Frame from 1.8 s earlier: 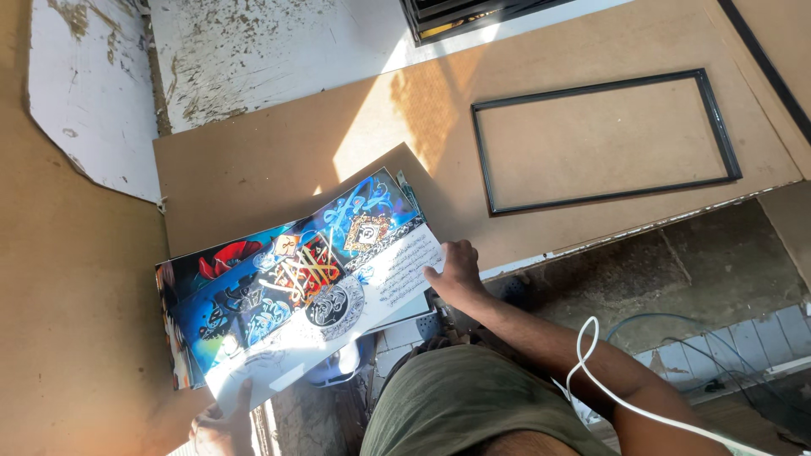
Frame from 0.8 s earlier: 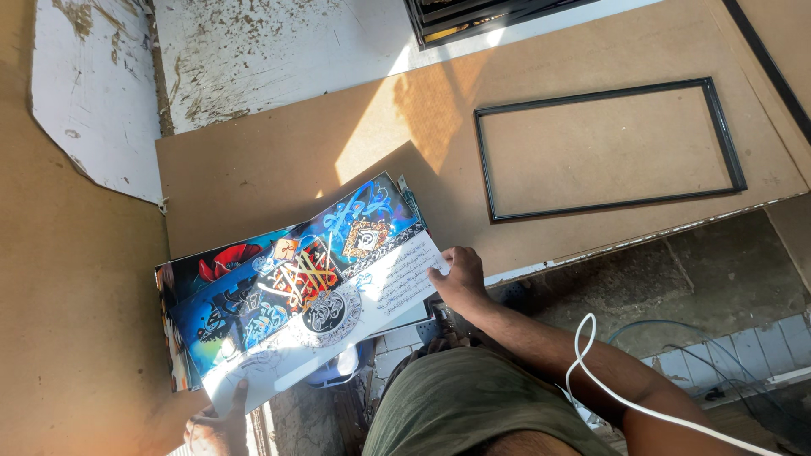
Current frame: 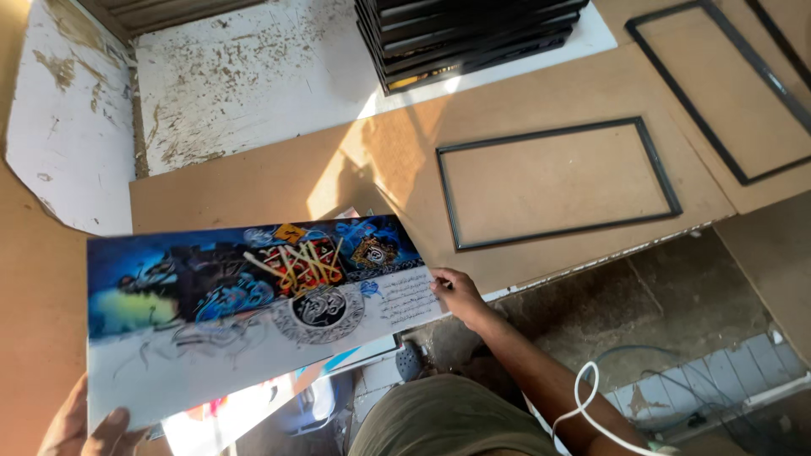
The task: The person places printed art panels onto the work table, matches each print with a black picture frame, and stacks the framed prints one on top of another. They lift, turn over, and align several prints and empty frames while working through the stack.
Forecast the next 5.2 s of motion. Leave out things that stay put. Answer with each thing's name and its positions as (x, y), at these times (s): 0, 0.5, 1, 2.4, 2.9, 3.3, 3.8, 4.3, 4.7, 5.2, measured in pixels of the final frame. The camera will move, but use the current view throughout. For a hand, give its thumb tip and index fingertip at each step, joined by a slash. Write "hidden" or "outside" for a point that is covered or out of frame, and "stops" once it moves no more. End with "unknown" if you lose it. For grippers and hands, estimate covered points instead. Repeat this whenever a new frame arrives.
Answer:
blue and white calligraphy print: (272, 310) (403, 241) (471, 178) (546, 126) (547, 192) (640, 179) (546, 204) (560, 178) (553, 181) (552, 178)
red, black and gold calligraphy print: hidden hidden (413, 213) (212, 332) hidden hidden hidden hidden hidden (511, 84)
left hand: (131, 379)/(114, 357) (449, 330)/(410, 255) (518, 305)/(505, 258) (222, 362)/(233, 362) unknown
right hand: (427, 286)/(424, 275) (481, 288)/(483, 258) (514, 289)/(527, 273) (555, 222)/(558, 216) (612, 247)/(603, 229) (629, 266)/(624, 218) (695, 227)/(686, 210) (688, 200)/(692, 181) (677, 201)/(680, 180) (680, 200)/(690, 177)

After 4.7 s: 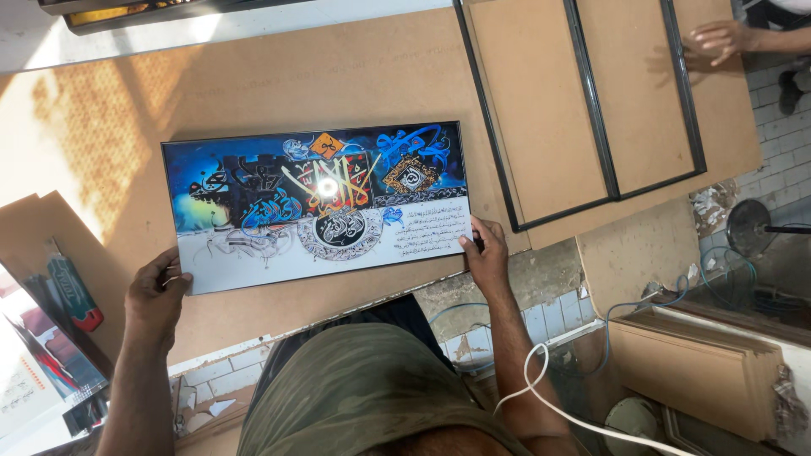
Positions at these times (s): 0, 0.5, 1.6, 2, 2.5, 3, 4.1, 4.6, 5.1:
blue and white calligraphy print: (319, 206) (322, 201) (332, 191) (330, 193) (324, 194) (307, 200) outside outside outside
black rectangular picture frame: (319, 206) (321, 201) (328, 191) (327, 193) (323, 194) (307, 200) outside outside outside
black rectangular picture frame: (536, 99) (536, 99) (536, 99) (536, 99) (536, 99) (536, 99) (536, 99) (536, 99) (475, 134)
left hand: (189, 278)/(186, 247) (199, 275)/(168, 250) (205, 270)/(159, 244) (224, 197)/(164, 146) (215, 193)/(161, 155) (153, 283)/(143, 268) outside unknown
right hand: (461, 239)/(468, 215) (466, 236)/(483, 208) (462, 235)/(465, 221) (461, 236)/(465, 221) (463, 236)/(470, 220) (471, 218)/(468, 207) outside outside (416, 177)/(422, 160)

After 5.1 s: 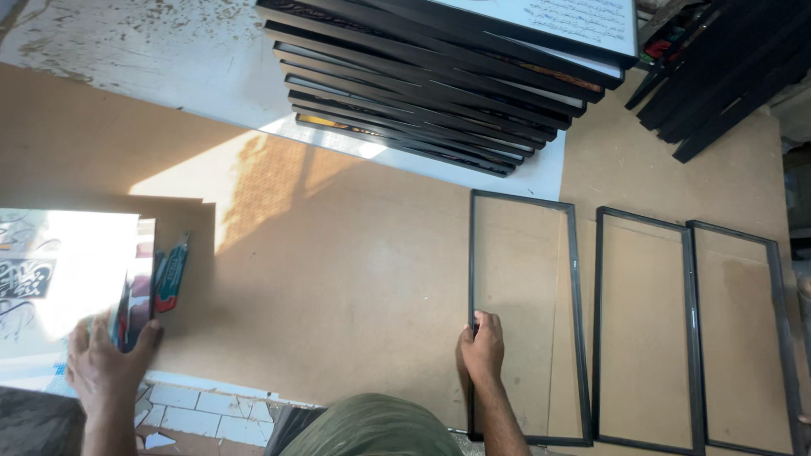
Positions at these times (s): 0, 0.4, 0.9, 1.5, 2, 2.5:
red, black and gold calligraphy print: (44, 279) outside outside outside outside (321, 331)
black rectangular picture frame: (527, 317) (391, 319) (359, 315) stops
left hand: (158, 323)/(110, 311) (108, 334)/(76, 328) outside outside outside (203, 310)/(207, 278)
right hand: (465, 326)/(475, 315) (379, 384)/(379, 370) (199, 374)/(203, 359) (108, 350)/(135, 328) (210, 349)/(227, 325) (450, 408)/(463, 388)

